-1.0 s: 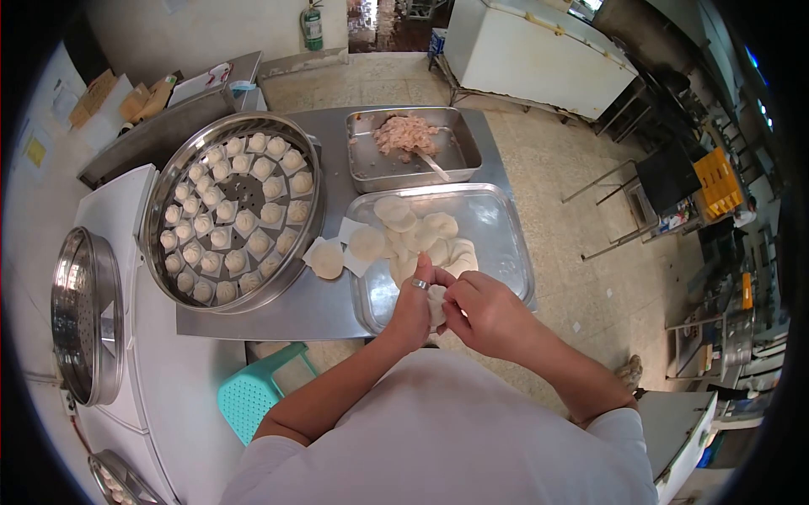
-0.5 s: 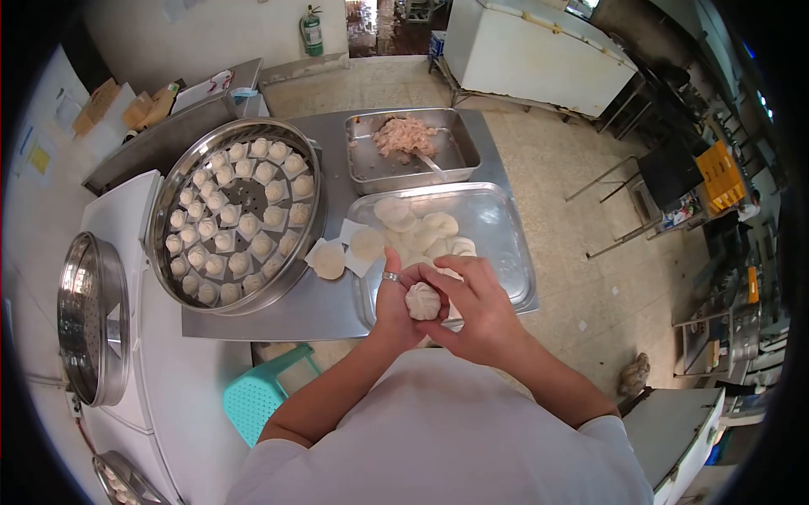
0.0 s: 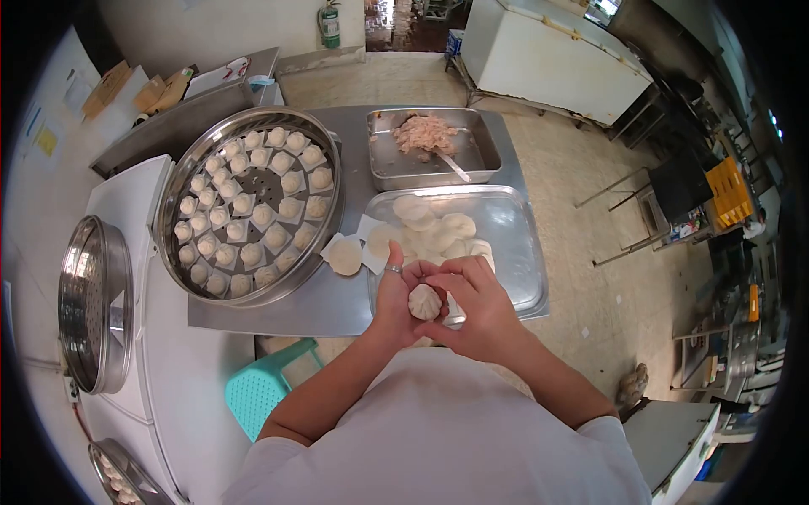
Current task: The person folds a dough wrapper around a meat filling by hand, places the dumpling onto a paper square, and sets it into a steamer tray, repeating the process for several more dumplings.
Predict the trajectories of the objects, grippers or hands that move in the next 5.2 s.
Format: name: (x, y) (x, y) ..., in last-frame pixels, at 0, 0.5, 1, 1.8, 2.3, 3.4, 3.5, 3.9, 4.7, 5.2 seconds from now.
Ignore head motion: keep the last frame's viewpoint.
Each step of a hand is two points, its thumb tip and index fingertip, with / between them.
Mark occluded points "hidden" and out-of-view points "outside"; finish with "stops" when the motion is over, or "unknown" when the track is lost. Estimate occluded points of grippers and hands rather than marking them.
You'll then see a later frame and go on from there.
pleated white dumpling: (425, 302) (393, 300) (410, 295) (467, 285) (483, 288) (493, 253) (485, 258) (467, 269) (384, 144) (406, 146)
left hand: (387, 241)/(436, 274) (364, 245)/(403, 282) (378, 238)/(421, 272) (416, 232)/(465, 264) (437, 241)/(489, 259) (494, 263)/(491, 270) (474, 264)/(479, 269) (454, 262)/(438, 256) (387, 279)/(386, 272) (379, 248)/(368, 236)
right hand: (428, 323)/(432, 287) (405, 295)/(404, 291) (423, 291)/(423, 287) (494, 307)/(489, 279) (494, 302)/(500, 265) (505, 234)/(484, 244) (496, 235)/(475, 246) (470, 245)/(449, 259) (382, 151)/(381, 140) (404, 148)/(405, 138)

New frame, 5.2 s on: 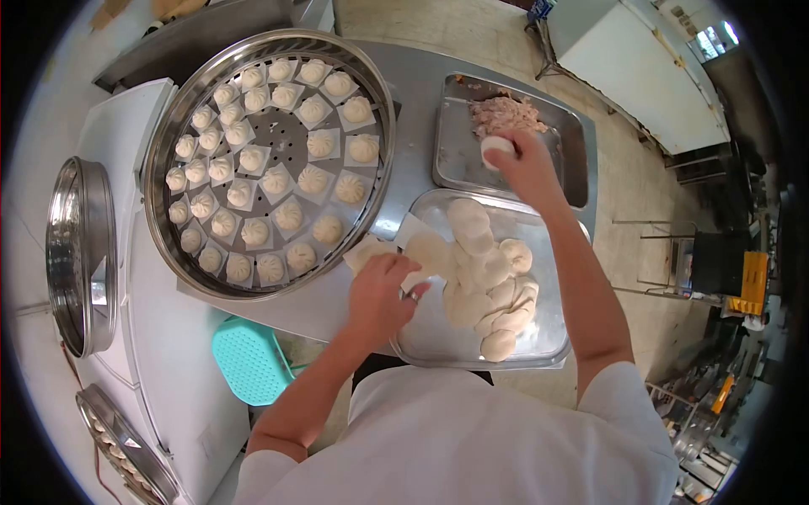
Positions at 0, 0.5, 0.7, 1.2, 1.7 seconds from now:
pleated white dumpling: (496, 151) (541, 318) (551, 335) (566, 348) (571, 348)
left hand: (423, 286)/(413, 268) (409, 276)/(397, 247) (407, 269)/(395, 246) (407, 248)/(406, 246) (413, 240)/(412, 227)
right hand: (492, 154)/(496, 137) (535, 323)/(535, 307) (546, 339)/(545, 323) (562, 351)/(563, 334) (567, 353)/(567, 337)

